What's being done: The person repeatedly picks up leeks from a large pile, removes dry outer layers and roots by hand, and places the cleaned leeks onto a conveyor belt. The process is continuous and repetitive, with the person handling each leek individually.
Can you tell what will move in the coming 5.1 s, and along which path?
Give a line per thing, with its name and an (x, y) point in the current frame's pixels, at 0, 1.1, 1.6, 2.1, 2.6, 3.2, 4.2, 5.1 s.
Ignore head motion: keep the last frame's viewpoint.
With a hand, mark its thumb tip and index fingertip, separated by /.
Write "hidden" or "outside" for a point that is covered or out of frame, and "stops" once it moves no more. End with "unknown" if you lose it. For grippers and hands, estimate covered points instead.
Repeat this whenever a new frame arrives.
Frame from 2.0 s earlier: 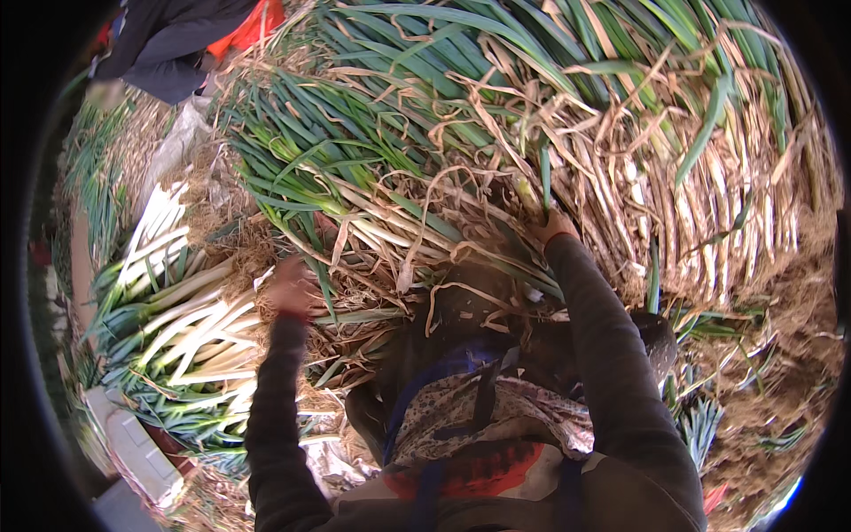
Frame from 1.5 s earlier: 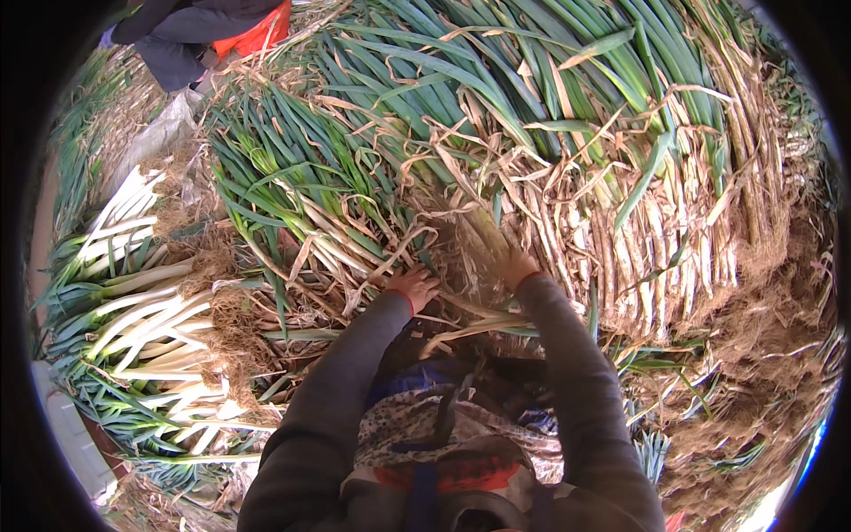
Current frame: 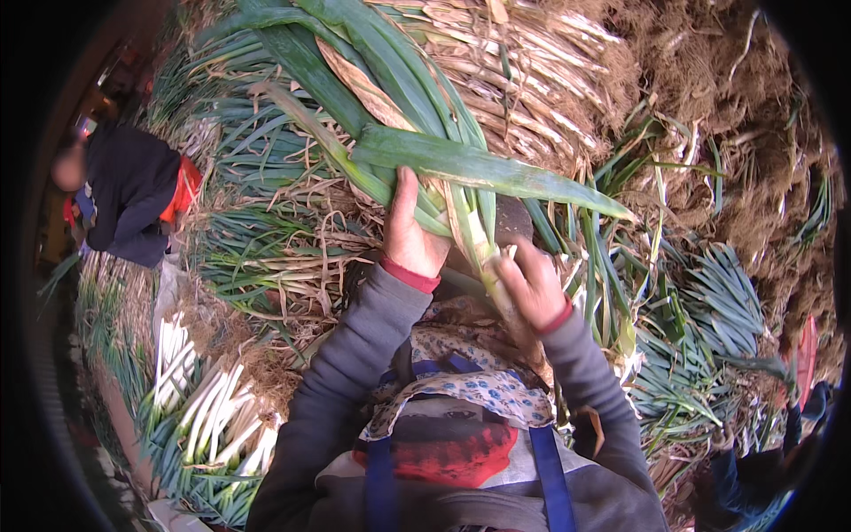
thick leek with broad green leaves: (459, 215) (416, 214) (379, 176) (382, 163) (374, 204) (355, 198) (336, 206) (321, 224)
left hand: (398, 169)/(433, 148) (397, 179)/(387, 158) (311, 131)/(298, 127) (323, 116)/(303, 111) (360, 171)/(382, 182) (323, 154)/(338, 167) (329, 175)/(329, 184) (291, 191)/(295, 199)
right hand: (502, 264)/(502, 251) (451, 274)/(471, 263) (631, 313)/(623, 318) (432, 245)/(457, 204) (445, 221)/(428, 258) (467, 252)/(454, 256) (508, 240)/(507, 243) (521, 333)/(502, 282)

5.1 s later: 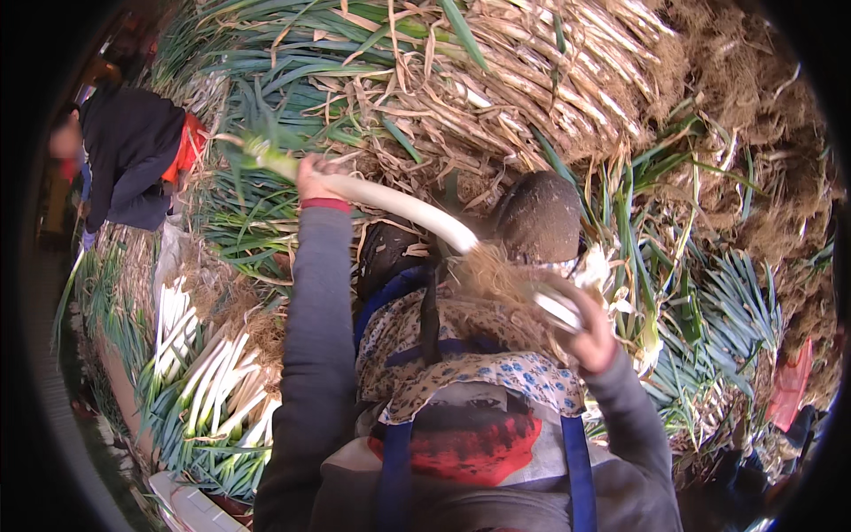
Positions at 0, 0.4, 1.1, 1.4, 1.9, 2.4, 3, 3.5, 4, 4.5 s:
thick leek with broad green leaves: (343, 186) (350, 186) (192, 371) (211, 362) (211, 362) hidden hidden hidden hidden hidden
long leek with pointed green leaves: hidden hidden hidden (409, 160) (365, 146) (460, 187) (482, 184) (450, 187) (429, 194) (375, 187)
long outer leek leaf: hidden hidden hidden hidden hidden hidden hidden hidden (476, 85) (633, 221)
left hand: (313, 150)/(317, 158) (363, 170)/(363, 171) (179, 378)/(190, 383) (253, 355)/(258, 355) (334, 242)/(343, 241) (412, 160)/(450, 150) (473, 164)/(459, 142) (398, 132)/(384, 115) (366, 134)/(403, 128) (250, 131)/(285, 119)
right hand: (572, 330)/(553, 272) (557, 273)/(566, 238) (411, 210)/(416, 206) (428, 181)/(431, 166) (437, 154)/(444, 144) (598, 307)/(609, 286) (520, 233)/(528, 227) (603, 256)/(608, 267) (515, 173)/(510, 171) (647, 302)/(660, 291)

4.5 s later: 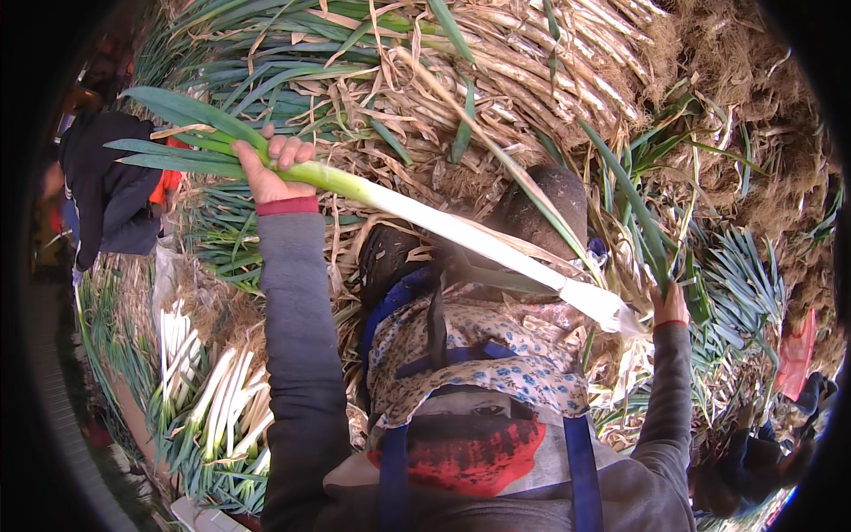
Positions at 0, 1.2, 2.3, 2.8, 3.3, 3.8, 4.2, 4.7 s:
long leek with pointed green leaves: (372, 196) (245, 260) hidden hidden hidden hidden hidden hidden
thick leek with pale green neck: hidden hidden (385, 149) (312, 112) (289, 114) (291, 160) (287, 162) (267, 190)
long outer leek leaf: (636, 206) (507, 204) hidden hidden hidden hidden hidden hidden
left hand: (232, 149)/(268, 132) (198, 238)/(208, 232) (333, 252)/(341, 244) (281, 123)/(299, 116) (267, 143)/(284, 140) (224, 179)/(246, 145) (265, 161)/(269, 145) (206, 203)/(235, 175)
right hand: (655, 287)/(667, 275) (622, 245)/(625, 244) (421, 170)/(423, 158) (517, 129)/(513, 99) (403, 168)/(417, 148) (436, 215)/(443, 188) (295, 137)/(302, 131) (439, 161)/(453, 151)

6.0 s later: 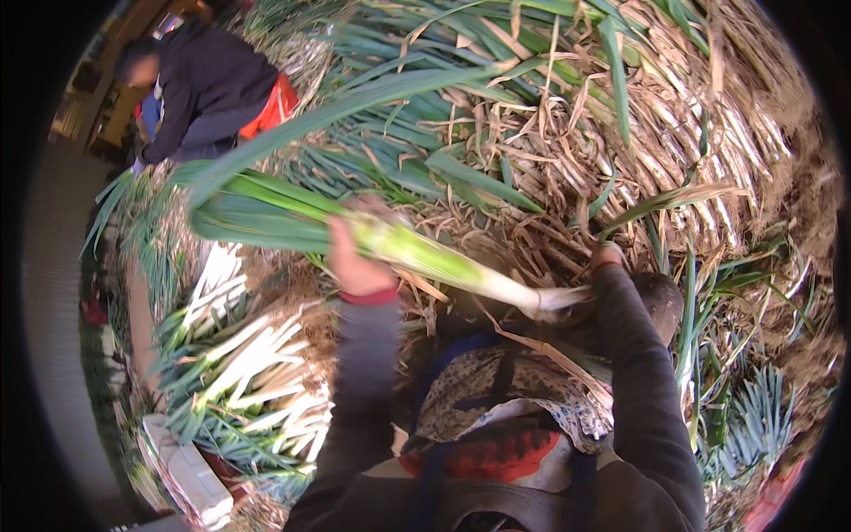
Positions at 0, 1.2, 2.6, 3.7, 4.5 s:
thick leek with pale green neck: (406, 249) (437, 230) (360, 183) (386, 191) (439, 199)
bunch of outer leek leaves and skin: hidden hidden hidden (532, 243) (499, 216)
left hand: (332, 216)/(363, 206) (424, 215)/(425, 198) (321, 165)/(354, 153) (302, 157)/(339, 148) (413, 156)/(429, 168)
right hand: (564, 233)/(568, 233) (444, 213)/(438, 204) (490, 257)/(477, 229) (606, 274)/(604, 281) (493, 223)/(463, 251)

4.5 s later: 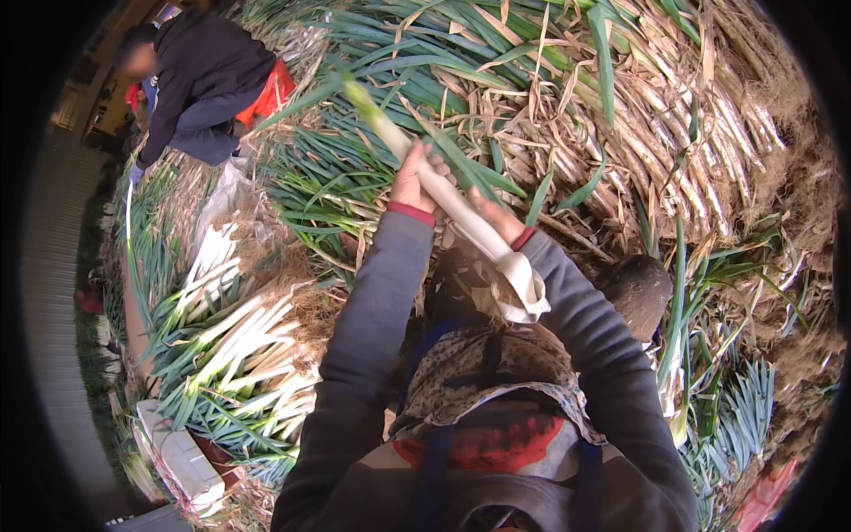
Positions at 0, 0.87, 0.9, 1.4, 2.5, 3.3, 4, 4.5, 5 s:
thick leek with pale green neck: (428, 177) (367, 201) (365, 203) (240, 339) hidden hidden hidden hidden hidden
slender leek with green leaves: hidden hidden hidden hidden (500, 133) (440, 135) (402, 152) (396, 174) (423, 136)
bunch of outer leek leaves and skin: (485, 193) (626, 326) (635, 327) (626, 378) (571, 331) stops
left hand: (403, 135)/(419, 147) (363, 182)/(366, 187) (363, 186)/(365, 191) (235, 325)/(245, 320) (482, 182)/(499, 180) (426, 183)/(430, 188) (360, 126)/(368, 118) (363, 129)/(368, 139) (376, 102)/(407, 79)
right hand: (478, 198)/(449, 225) (730, 355)/(721, 358) (740, 361)/(732, 364) (644, 438)/(654, 432) (605, 162)/(596, 140) (499, 173)/(509, 171) (460, 201)/(472, 175) (520, 244)/(520, 241) (435, 133)/(437, 129)

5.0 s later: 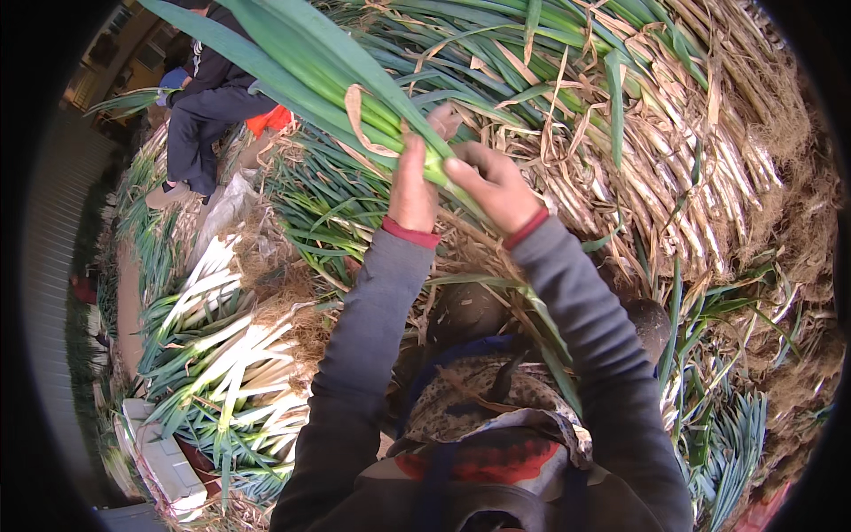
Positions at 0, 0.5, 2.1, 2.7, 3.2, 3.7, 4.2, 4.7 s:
slender leek with green leaves: (445, 173) (377, 199) (203, 388) hidden hidden hidden hidden hidden
slender leek with green leaves: hidden hidden (452, 218) (424, 195) (391, 191) (405, 220) (380, 240) (336, 218)
left hand: (405, 136)/(434, 114) (278, 169)/(323, 161) (176, 368)/(181, 375) (379, 225)/(388, 228) (379, 170)/(374, 170) (353, 192)/(392, 179) (308, 211)/(350, 201) (241, 184)/(272, 179)
right hand: (458, 171)/(458, 166) (587, 259)/(590, 260) (509, 248)/(513, 246) (490, 244)/(497, 241) (431, 225)/(435, 198) (533, 243)/(538, 233) (534, 247)/(536, 251) (527, 267)/(533, 222)

